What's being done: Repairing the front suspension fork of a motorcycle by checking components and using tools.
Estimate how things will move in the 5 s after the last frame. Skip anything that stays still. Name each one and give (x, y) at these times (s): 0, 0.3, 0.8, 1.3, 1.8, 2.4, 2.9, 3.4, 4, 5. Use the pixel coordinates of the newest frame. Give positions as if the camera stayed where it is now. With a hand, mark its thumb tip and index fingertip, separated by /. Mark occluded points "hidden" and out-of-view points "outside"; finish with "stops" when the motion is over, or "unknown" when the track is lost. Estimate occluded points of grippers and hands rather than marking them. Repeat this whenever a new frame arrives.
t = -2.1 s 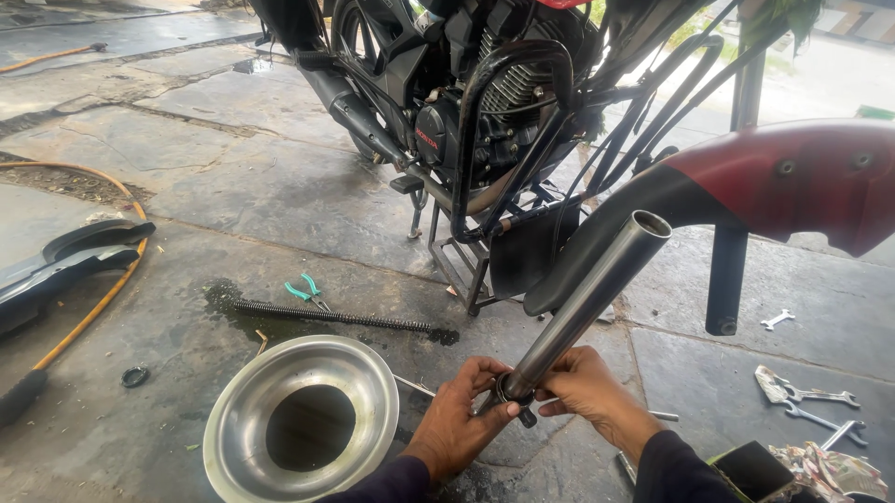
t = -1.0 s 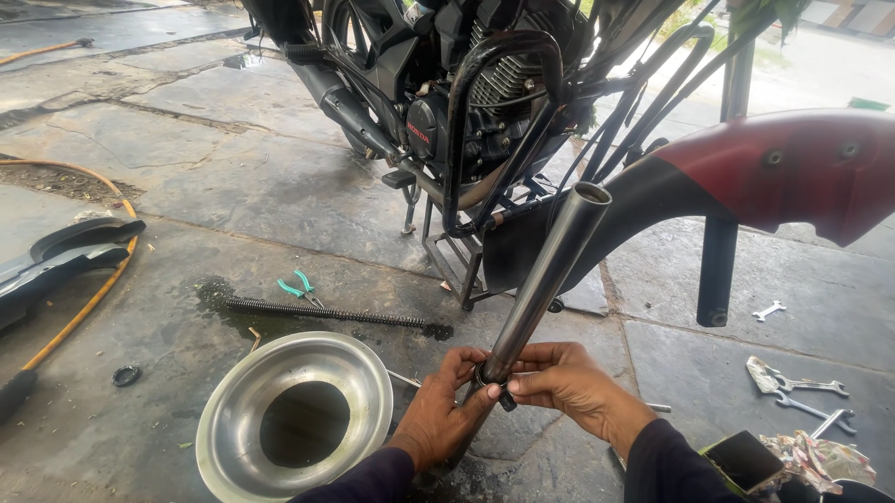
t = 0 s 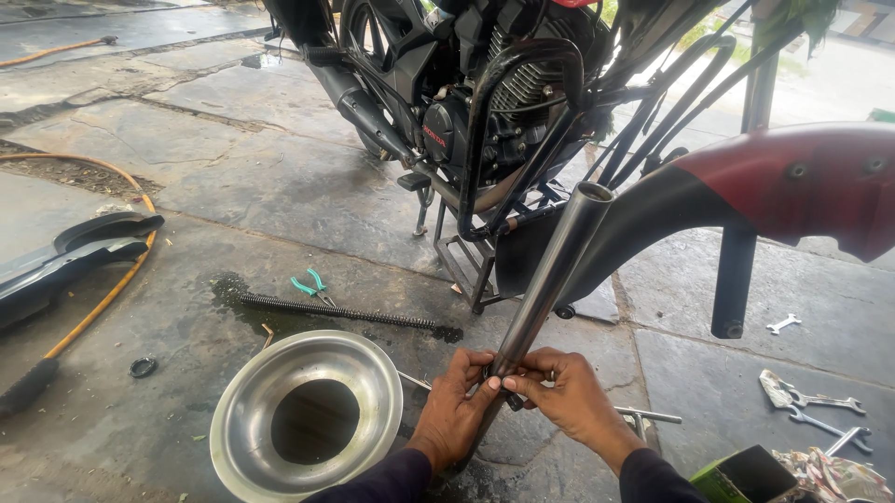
chrome front fork tube: (541, 293) (538, 291) (547, 294) (542, 296) (536, 294) (543, 307) (544, 306) (551, 303) (544, 306) (559, 313)
left hand: (498, 378)/(492, 363) (497, 374)/(489, 355) (491, 379)/(488, 349) (490, 385)/(489, 349) (492, 384)/(491, 348) (509, 393)/(497, 346) (521, 405)/(497, 360) (528, 402)/(502, 362) (537, 410)/(497, 357) (518, 419)/(503, 377)
right hand: (508, 382)/(506, 375) (507, 381)/(506, 369) (510, 389)/(511, 367) (514, 388)/(511, 368) (511, 387)/(506, 368) (521, 381)/(514, 372) (527, 372)/(525, 372) (534, 373)/(524, 374) (519, 389)/(514, 372) (523, 408)/(521, 385)

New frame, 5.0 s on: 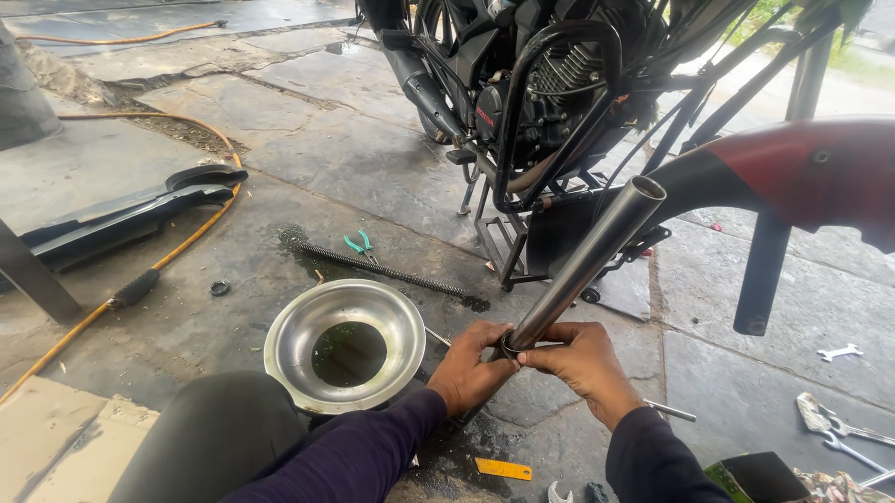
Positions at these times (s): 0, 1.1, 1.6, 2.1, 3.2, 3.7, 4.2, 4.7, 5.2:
chrome front fork tube: (572, 279) (546, 262) (571, 261) (586, 265) (577, 261) (580, 262) (570, 264) (566, 269) (577, 285)
left hand: (518, 366)/(513, 333) (488, 333)/(501, 323) (501, 331)/(501, 316) (509, 331)/(505, 317) (502, 330)/(507, 319) (500, 330)/(508, 321) (489, 335)/(502, 320) (496, 339)/(502, 322) (504, 355)/(506, 339)
right hand: (524, 358)/(528, 341) (507, 345)/(511, 322) (524, 346)/(521, 328) (533, 344)/(523, 334) (521, 346)/(519, 324) (520, 353)/(519, 328) (510, 353)/(512, 321) stops

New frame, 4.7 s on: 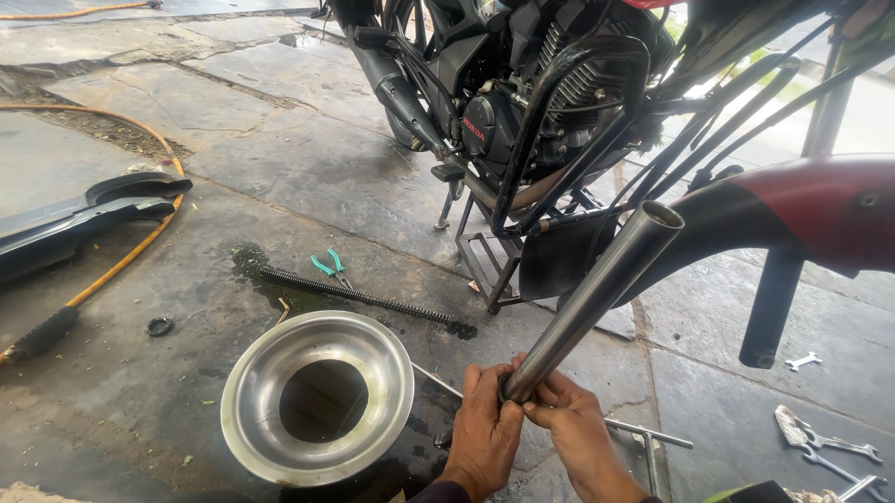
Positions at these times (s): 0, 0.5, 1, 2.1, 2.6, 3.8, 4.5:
chrome front fork tube: (580, 312) (596, 332) (565, 332) (498, 332) (503, 354) (571, 342) (569, 336)
left hand: (511, 399)/(511, 373) (522, 419)/(517, 394) (521, 418)/(516, 392) (508, 417)/(501, 353) (520, 434)/(512, 400) (557, 416)/(549, 381) (540, 404)/(548, 378)
right hand: (528, 409)/(518, 365) (530, 412)/(519, 364) (531, 402)/(514, 373) (525, 403)/(517, 406) (527, 413)/(529, 418) (571, 411)/(564, 397) (552, 399)/(542, 384)

